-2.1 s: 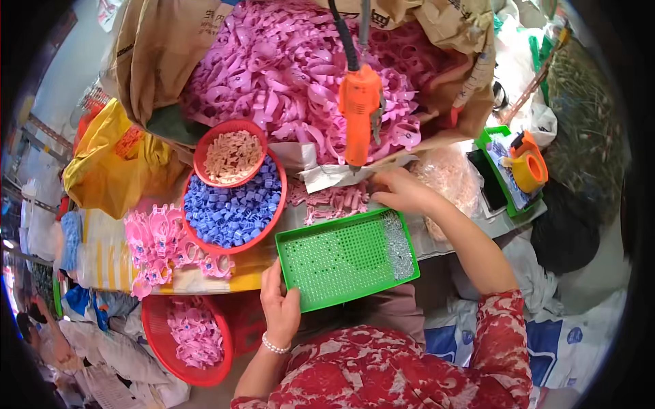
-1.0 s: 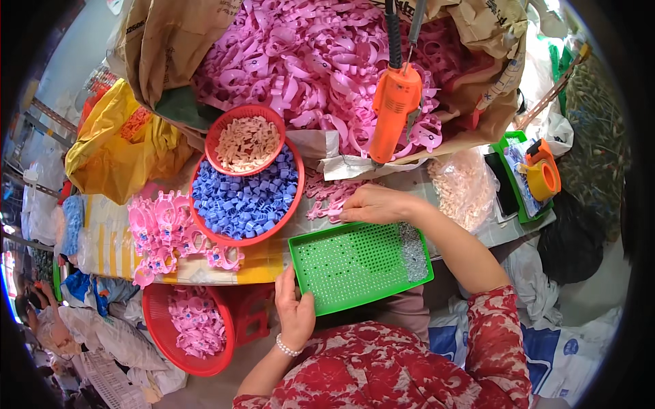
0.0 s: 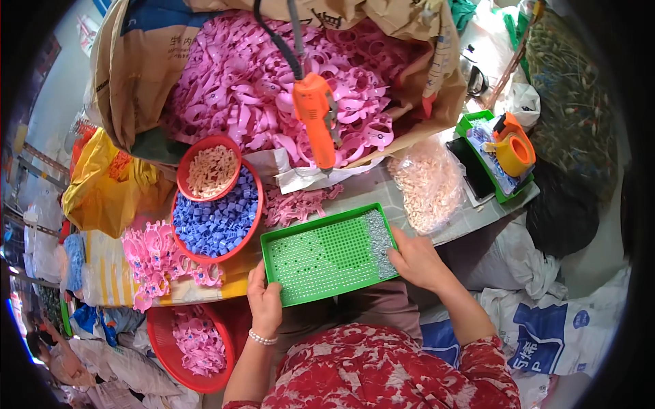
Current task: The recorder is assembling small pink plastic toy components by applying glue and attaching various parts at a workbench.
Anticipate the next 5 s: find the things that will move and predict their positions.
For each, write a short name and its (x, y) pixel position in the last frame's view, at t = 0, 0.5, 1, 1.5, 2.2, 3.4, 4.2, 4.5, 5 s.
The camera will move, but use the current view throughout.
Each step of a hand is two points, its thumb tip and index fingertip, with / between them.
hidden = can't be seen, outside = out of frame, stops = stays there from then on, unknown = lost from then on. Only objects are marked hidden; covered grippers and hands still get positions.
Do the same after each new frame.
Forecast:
green perforated tray: (329, 255) (338, 236) (338, 233) stops
left hand: (275, 284)/(271, 257) (282, 267)/(280, 241) (283, 263)/(278, 235) (283, 261)/(280, 233) (304, 183)/(293, 144) (301, 135)/(304, 118) (303, 139)/(306, 130) (303, 150)/(300, 139) (257, 124)/(248, 107)
right hand: (391, 251)/(390, 228) (401, 226)/(394, 213) (401, 225)/(401, 211) (402, 222)/(404, 213) (382, 174)/(375, 172) (349, 186)/(344, 169) (316, 196)/(309, 177) (324, 194)/(316, 177) (371, 208)/(371, 192)

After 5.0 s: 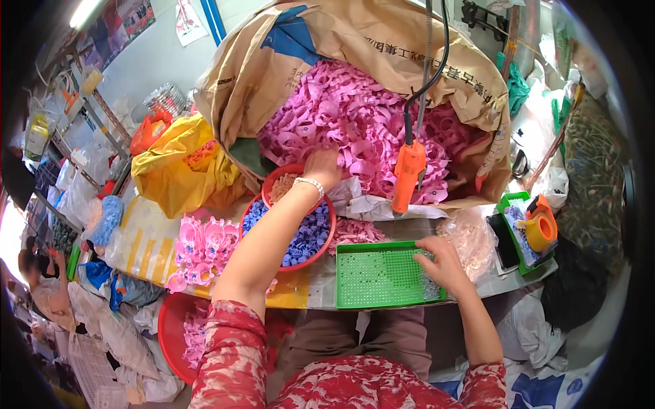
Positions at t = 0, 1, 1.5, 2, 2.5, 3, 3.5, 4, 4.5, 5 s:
pink rabbit-shaped toy shell: hidden hidden (337, 196) (341, 289) (309, 282) (300, 289) (301, 281) (311, 282) (321, 285) (333, 290)
small blue plastic insert: hidden hidden hidden hidden hidden hidden (319, 273) (333, 289) (348, 290) (333, 304)
left hand: (341, 166)/(335, 149) (332, 181)/(336, 156) (326, 189)/(328, 194) (314, 298)/(338, 280) (289, 282)/(313, 270) (276, 287)/(306, 277) (287, 282)/(306, 269) (325, 289)/(320, 271) (312, 288)/(326, 274) (310, 288)/(332, 273)
right hand: (419, 259)/(421, 246) (387, 326)/(389, 318) (393, 318)/(398, 302) (360, 300)/(359, 284) (347, 275)/(349, 272) (318, 233)/(323, 228) (332, 270)/(320, 264) (342, 290)/(339, 286) (353, 297)/(354, 294) (344, 305)/(348, 299)

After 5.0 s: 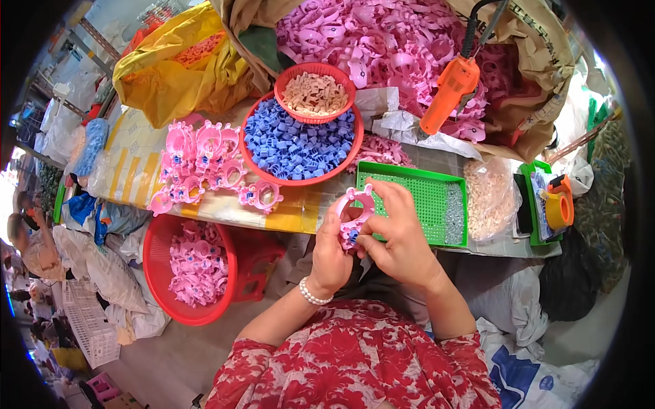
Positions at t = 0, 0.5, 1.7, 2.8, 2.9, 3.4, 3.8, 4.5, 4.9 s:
pink rabbit-shaped toy shell: (354, 217) (364, 211) (365, 204) (351, 184) (354, 186) (353, 196) (358, 205) (382, 213) (402, 211)
small blue plastic insert: (352, 234) (360, 229) hidden hidden hidden hidden hidden hidden (394, 231)
small cream plastic peg: hidden hidden hidden hidden hidden hidden (486, 206) (464, 218) (415, 243)
left hand: (327, 210)/(354, 194) (342, 210)/(360, 187) (338, 206)/(360, 184) (351, 201)/(350, 172) (355, 203)/(354, 171) (353, 212)/(355, 179) (357, 221)/(362, 194) (381, 229)/(386, 207) (412, 233)/(403, 204)
right hand: (366, 236)/(372, 229) (372, 231)/(380, 230) (365, 219)/(375, 185) (499, 208)/(497, 206) (504, 212)/(502, 209) (483, 211)/(486, 210) (488, 209)/(490, 208) (463, 226)/(468, 229) (418, 249)/(425, 242)

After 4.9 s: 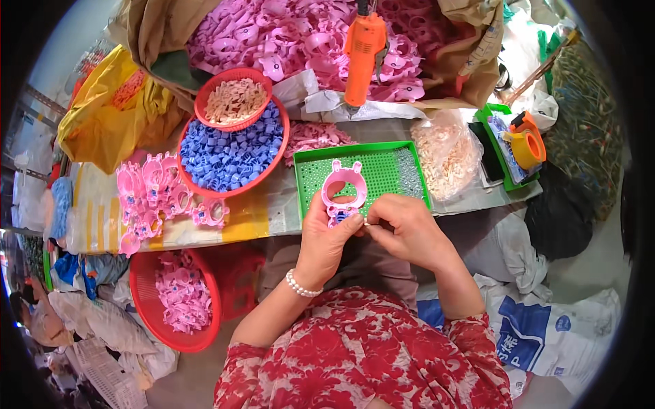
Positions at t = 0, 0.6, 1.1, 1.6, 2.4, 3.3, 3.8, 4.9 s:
pink rabbit-shaped toy shell: (344, 193) (328, 197) (336, 203) (342, 208) (347, 218) (338, 210) (274, 210) (247, 194)
small blue plastic insert: (341, 216) (330, 219) (335, 225) (340, 231) (343, 238) (334, 235) hidden (256, 215)
small cream plastic peg: (366, 222) (360, 219) (361, 229) (339, 219) hidden hidden hidden hidden
left hand: (359, 214)/(345, 186) (351, 218)/(329, 186) (348, 223)/(338, 192) (321, 211)/(336, 186) (325, 214)/(346, 193) (311, 215)/(331, 189) (275, 218)/(273, 192) (246, 214)/(244, 179)
right hand: (372, 228)/(376, 219) (366, 222)/(369, 218) (374, 233)/(374, 227) (356, 229)/(355, 218) (361, 236)/(343, 218) (373, 213)/(363, 193) (292, 133)/(286, 125) (266, 155)/(264, 156)

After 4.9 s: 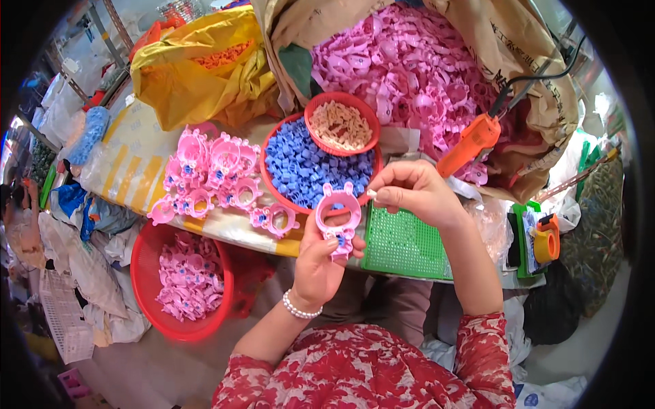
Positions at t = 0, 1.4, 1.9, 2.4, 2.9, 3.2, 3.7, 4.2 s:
pink rabbit-shaped toy shell: (339, 219) (378, 234) (380, 237) (383, 240) (384, 240) (385, 239) (391, 248) (397, 254)
small blue plastic insert: (341, 240) (374, 255) (373, 259) (377, 262) (377, 262) (378, 261) (380, 267) (386, 274)
small cream plastic peg: (372, 193) (384, 248) (383, 250) (381, 252) (382, 252) (379, 250) (375, 257) hidden
left hand: (334, 237)/(336, 203) (356, 233)/(379, 221) (358, 239)/(378, 225) (360, 241)/(382, 228) (360, 240)/(382, 227) (361, 240)/(382, 228) (364, 240)/(391, 239) (386, 252)/(394, 247)
right hand: (377, 193)/(372, 192) (399, 254)/(395, 246) (395, 260)/(390, 250) (396, 262)/(395, 253) (397, 261)/(397, 253) (394, 261)/(392, 252) (421, 236)/(422, 216) (413, 234)/(406, 237)

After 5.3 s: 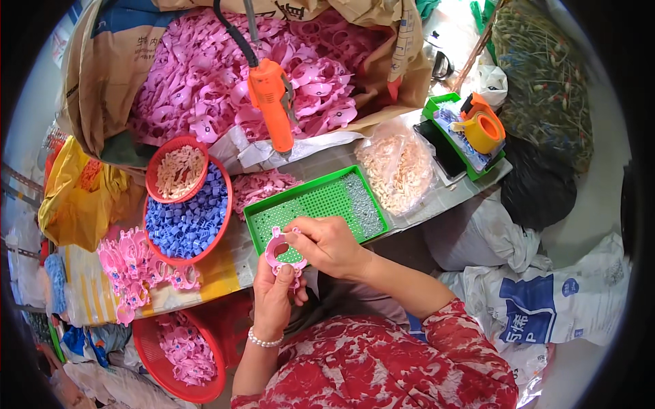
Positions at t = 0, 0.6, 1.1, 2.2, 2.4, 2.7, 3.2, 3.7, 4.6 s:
pink rabbit-shaped toy shell: (286, 255) (284, 250) (278, 284) (243, 269) (250, 270) (250, 253) (267, 259) (230, 295) (250, 290)
small blue plastic insert: hidden hidden hidden hidden hidden hidden hidden (260, 303) (276, 302)
small pink stemmed piece: hidden hidden hidden hidden (285, 172) (294, 212) (289, 264) (299, 284) (286, 301)
left hand: (286, 263)/(287, 247) (283, 259)/(285, 250) (293, 290)/(260, 279) (259, 282)/(225, 263) (264, 281)/(230, 265) (253, 271)/(254, 243) (249, 272)/(275, 242) (245, 317)/(244, 266) (254, 294)/(255, 266)
right hand: (291, 237)/(298, 237) (386, 200)/(381, 198) (370, 205)/(366, 202) (285, 178)/(291, 172) (292, 178)/(297, 172) (296, 218)/(295, 217) (298, 272)/(292, 262) (297, 291)/(289, 281) (291, 309)/(287, 299)

